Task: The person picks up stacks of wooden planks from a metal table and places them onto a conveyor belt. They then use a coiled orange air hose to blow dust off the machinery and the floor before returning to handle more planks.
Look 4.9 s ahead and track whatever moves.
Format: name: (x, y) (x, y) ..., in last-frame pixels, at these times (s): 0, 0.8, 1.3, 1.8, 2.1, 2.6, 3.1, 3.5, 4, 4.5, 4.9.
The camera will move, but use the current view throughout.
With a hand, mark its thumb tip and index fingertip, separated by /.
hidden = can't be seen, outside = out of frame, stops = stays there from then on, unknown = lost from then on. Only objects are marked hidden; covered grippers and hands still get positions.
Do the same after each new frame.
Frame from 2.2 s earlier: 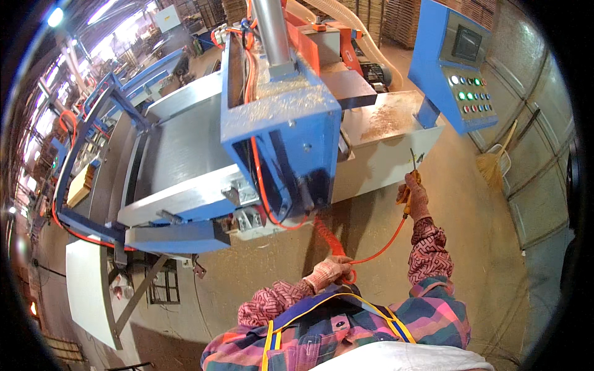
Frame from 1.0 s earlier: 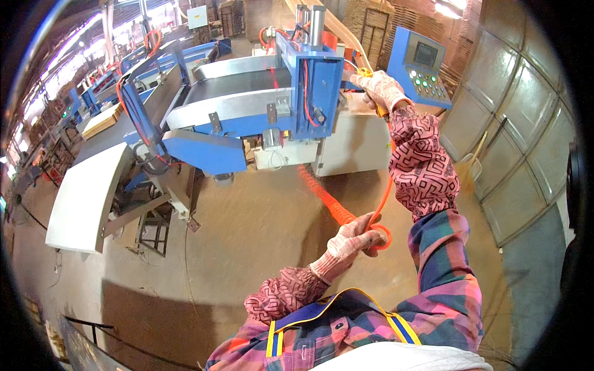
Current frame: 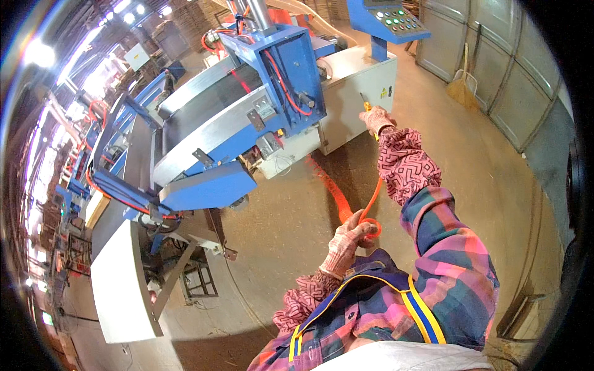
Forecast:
yellow air blow gun: (369, 111) (348, 63) (355, 78) (365, 62) (322, 35) (300, 8) (336, 36) (351, 56) (351, 53) (344, 49) (366, 88)
coiled orange air hose: (342, 204) (342, 126) (358, 108) (340, 109) (340, 87) (350, 35) (341, 59) (362, 67) (347, 67) (343, 71) (354, 88)
left hand: (370, 225)/(366, 213) (364, 126)/(358, 131) (369, 110)/(367, 119) (360, 99)/(360, 104) (361, 76)/(359, 81) (349, 34)/(341, 37) (353, 44)/(348, 49) (359, 62)/(355, 69) (362, 59)/(357, 66) (357, 63)/(353, 69) (363, 91)/(356, 99)
right hand: (374, 128)/(369, 119) (344, 70)/(348, 71) (364, 89)/(360, 86) (356, 67)/(359, 68) (318, 38)/(321, 38) (299, 11)/(304, 12) (334, 37)/(340, 40) (349, 60)/(353, 62) (349, 54)/(353, 58) (342, 52)/(345, 57) (363, 89)/(364, 90)

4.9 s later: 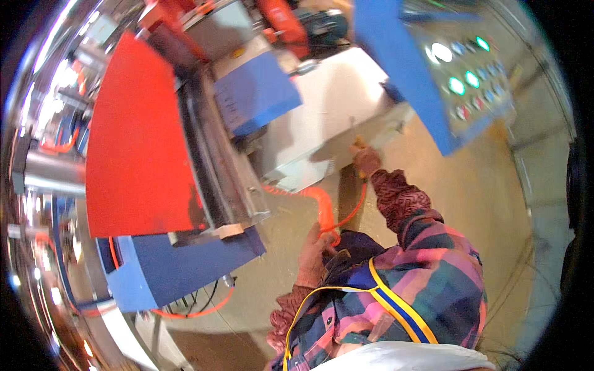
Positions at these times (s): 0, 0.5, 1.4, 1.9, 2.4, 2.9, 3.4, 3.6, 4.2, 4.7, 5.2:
yellow air blow gun: (359, 146) (417, 163) (550, 95) (340, 208) (319, 235) (272, 293) (257, 288) (244, 264) (191, 325) (183, 337) (188, 298)
coiled orange air hose: (323, 204) (289, 295) (338, 338) (323, 290) (308, 297) (276, 337) (251, 312) (244, 287) (214, 304) (199, 332) (201, 339)
left hand: (331, 236)/(321, 223) (347, 298)/(344, 277) (408, 332)/(422, 289) (358, 296)/(356, 285) (336, 319)/(328, 312) (284, 355)/(281, 344) (260, 356)/(257, 349) (248, 359)/(248, 353) (220, 338)/(223, 335) (208, 355)/(213, 353) (203, 353)/(209, 353)
right hand: (352, 150)/(355, 147) (403, 165)/(406, 161) (539, 84)/(531, 95) (338, 222)/(340, 198) (309, 250)/(313, 241) (266, 299)/(270, 291) (248, 289)/(253, 287) (241, 268)/(250, 265) (188, 325)/(189, 323) (180, 339)/(180, 335) (185, 301)/(188, 301)

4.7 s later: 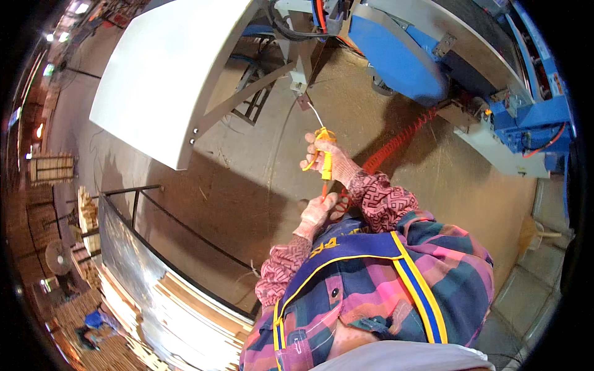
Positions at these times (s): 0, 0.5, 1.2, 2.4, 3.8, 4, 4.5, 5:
yellow air blow gun: (325, 145) (334, 107) (320, 109) (357, 188) (278, 266) (292, 281) (357, 285) (385, 214)
coiled orange air hose: (379, 158) (314, 170) (303, 143) (320, 152) (321, 190) (337, 204) (400, 241) (426, 211)
left hand: (338, 201)/(339, 203) (298, 193)/(299, 198) (292, 166)/(297, 166) (275, 177)/(279, 177) (249, 218)/(253, 212) (269, 236)/(274, 230) (334, 272)/(338, 267) (389, 247)/(386, 241)
right hand: (320, 142)/(312, 138) (322, 106)/(324, 110) (314, 116)/(317, 117) (343, 185)/(345, 186) (275, 264)/(272, 263) (291, 276)/(288, 274) (354, 284)/(352, 287) (383, 220)/(382, 223)

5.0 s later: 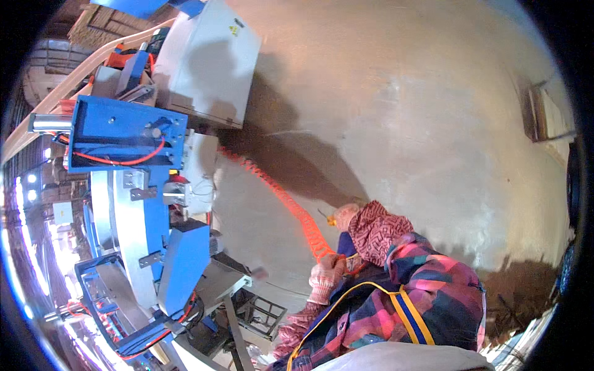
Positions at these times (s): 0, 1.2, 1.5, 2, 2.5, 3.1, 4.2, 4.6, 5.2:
yellow air blow gun: (331, 221) (263, 158) (251, 154) (313, 146) (331, 108) (391, 93) (296, 257) (269, 269) (280, 321)
coiled orange air hose: (295, 210) (250, 118) (236, 121) (278, 122) (291, 115) (310, 105) (287, 287) (304, 301) (306, 347)
left hand: (343, 260)/(339, 258) (335, 155)/(327, 158) (314, 164)/(307, 169) (336, 162)/(329, 167) (348, 147)/(336, 147) (379, 133)/(366, 131) (335, 299)/(336, 295) (326, 311)/(325, 306) (319, 355)/(321, 350)
right hand: (338, 222)/(342, 222) (269, 156)/(269, 157) (256, 154)/(258, 153) (325, 145)/(328, 144) (337, 109)/(341, 111) (395, 102)/(397, 102) (303, 265)/(302, 254) (277, 268)/(276, 262) (286, 322)/(285, 317)

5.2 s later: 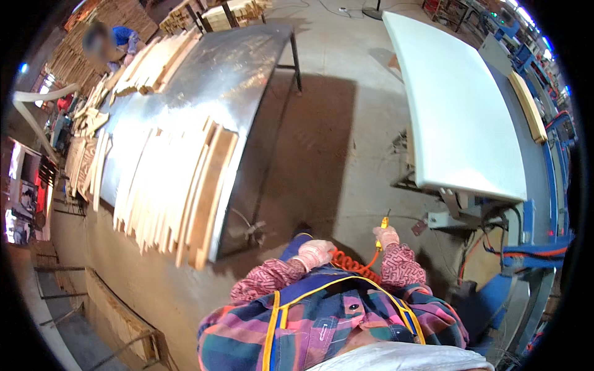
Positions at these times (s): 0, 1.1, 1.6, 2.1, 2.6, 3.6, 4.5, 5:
yellow air blow gun: (383, 226) (341, 58) (361, 93) (380, 92) (388, 67) (432, 65) (474, 69) (486, 81)
coiled orange air hose: (351, 264) (332, 86) (339, 40) (358, 27) (365, 20) (413, 32) (459, 45) (477, 63)
left hand: (331, 253)/(331, 251) (321, 81)/(322, 82) (334, 35)/(337, 41) (353, 22)/(356, 26) (362, 15)/(366, 21) (415, 31)/(416, 37) (460, 44)/(460, 49) (477, 61)/(477, 65)
right hand: (376, 228)/(379, 232) (338, 61)/(344, 64) (352, 91)/(354, 96) (369, 88)/(367, 90) (383, 63)/(383, 68) (428, 61)/(429, 67) (472, 67)/(472, 71) (485, 80)/(485, 84)

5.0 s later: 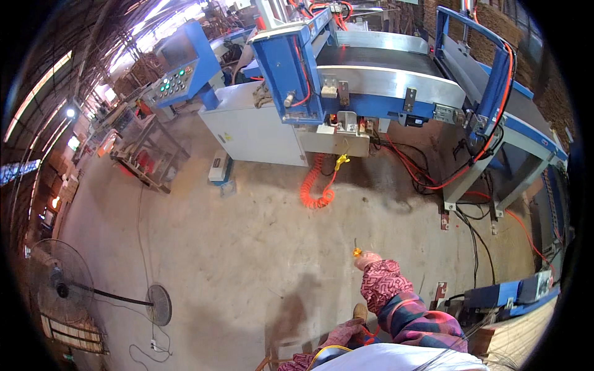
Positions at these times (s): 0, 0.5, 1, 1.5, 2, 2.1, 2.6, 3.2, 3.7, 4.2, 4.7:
yellow air blow gun: (357, 252) (376, 237) (409, 254) (418, 192) (446, 240) (452, 237) (447, 270) (483, 273) (509, 278) (518, 264) (511, 235)
coiled orange air hose: (368, 334) (381, 335) (400, 331) (418, 290) (412, 307) (416, 304) (406, 309) (445, 260) (488, 249) (493, 259) (488, 250)
left hand: (356, 325)/(362, 321) (374, 315)/(376, 313) (394, 310)/(393, 310) (411, 271)/(412, 270) (407, 289)/(409, 293) (411, 287)/(414, 290) (408, 299)/(409, 301) (450, 248)/(449, 252) (491, 245)/(486, 253) (495, 257)/(490, 264) (490, 248)/(487, 252)
right hand: (359, 259)/(363, 257) (373, 242)/(380, 244) (409, 259)/(409, 261) (418, 196)/(421, 198) (443, 243)/(445, 247) (447, 241)/(450, 244) (437, 272)/(440, 275) (483, 265)/(477, 272) (511, 270)/(507, 276) (515, 258)/(516, 262) (513, 229)/(507, 235)

